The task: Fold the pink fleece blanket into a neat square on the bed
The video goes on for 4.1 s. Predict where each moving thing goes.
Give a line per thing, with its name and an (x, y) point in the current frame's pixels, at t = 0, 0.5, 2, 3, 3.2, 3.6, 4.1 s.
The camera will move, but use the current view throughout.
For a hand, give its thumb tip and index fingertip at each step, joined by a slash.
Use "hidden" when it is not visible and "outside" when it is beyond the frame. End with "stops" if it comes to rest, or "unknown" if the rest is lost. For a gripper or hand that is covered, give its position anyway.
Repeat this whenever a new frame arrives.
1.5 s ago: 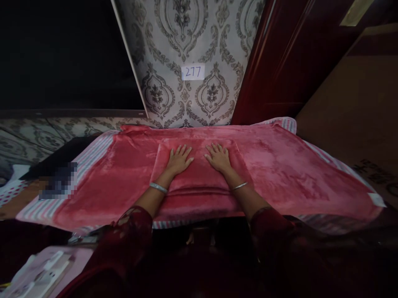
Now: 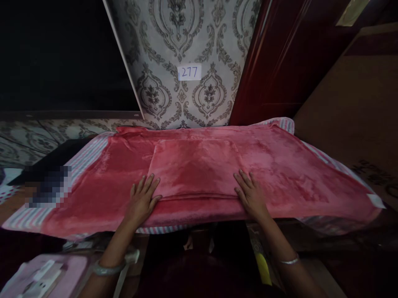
left hand: (157, 194)/(159, 180) (198, 202)/(202, 184) (204, 205)/(209, 189) (195, 204)/(199, 189) (194, 204)/(199, 189) (184, 200)/(184, 185) (182, 203)/(181, 186)
right hand: (237, 187)/(233, 175) (208, 194)/(203, 180) (196, 149)/(194, 143) (174, 151)/(172, 145) unknown

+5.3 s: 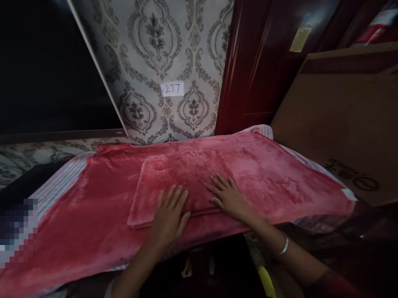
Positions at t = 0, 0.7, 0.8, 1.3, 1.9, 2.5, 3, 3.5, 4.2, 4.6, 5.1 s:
left hand: (186, 211)/(189, 192) (217, 162)/(217, 154) (217, 160)/(216, 154) (216, 159)/(214, 150) (203, 184)/(210, 175) (201, 162)/(202, 155) (195, 175)/(202, 171) (179, 168)/(182, 159) (173, 171)/(178, 164) (168, 174)/(171, 164) (166, 164)/(165, 158)
right hand: (209, 197)/(203, 184) (207, 201)/(203, 185) (208, 201)/(203, 185) (209, 199)/(204, 186) (193, 205)/(183, 197) (195, 204)/(185, 196) (184, 202)/(174, 196) (174, 207)/(163, 200) (167, 207)/(158, 201) (152, 223)/(141, 214) (149, 218)/(140, 210)

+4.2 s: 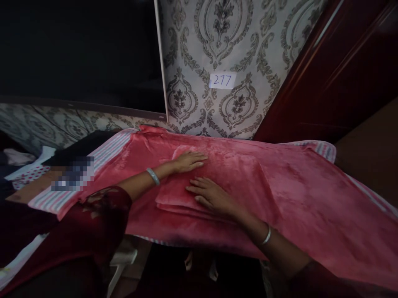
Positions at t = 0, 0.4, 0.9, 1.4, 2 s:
left hand: (202, 164)/(208, 158) (196, 165)/(200, 156) (195, 155)/(195, 149) (240, 172)/(245, 166) (252, 163)/(251, 158)
right hand: (192, 198)/(184, 189) (175, 207)/(166, 196) (174, 203)/(167, 191) (238, 195)/(233, 187) (238, 199)/(233, 186)

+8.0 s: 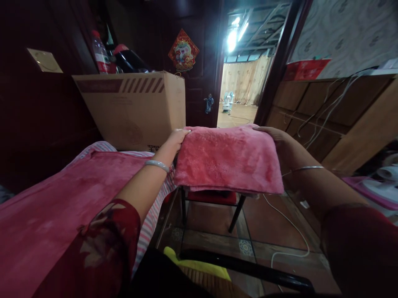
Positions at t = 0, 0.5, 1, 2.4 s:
left hand: (195, 132)/(191, 134) (180, 139)/(179, 139) (105, 228)/(111, 219) unknown

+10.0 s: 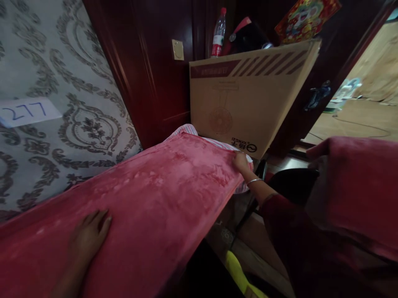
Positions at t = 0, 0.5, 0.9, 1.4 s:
left hand: (107, 219)/(106, 212) (104, 224)/(105, 217) (103, 228)/(105, 220) (105, 227)/(101, 215)
right hand: (235, 157)/(232, 153) (212, 147)/(214, 148) (219, 147)/(219, 147) (184, 156)/(183, 150)

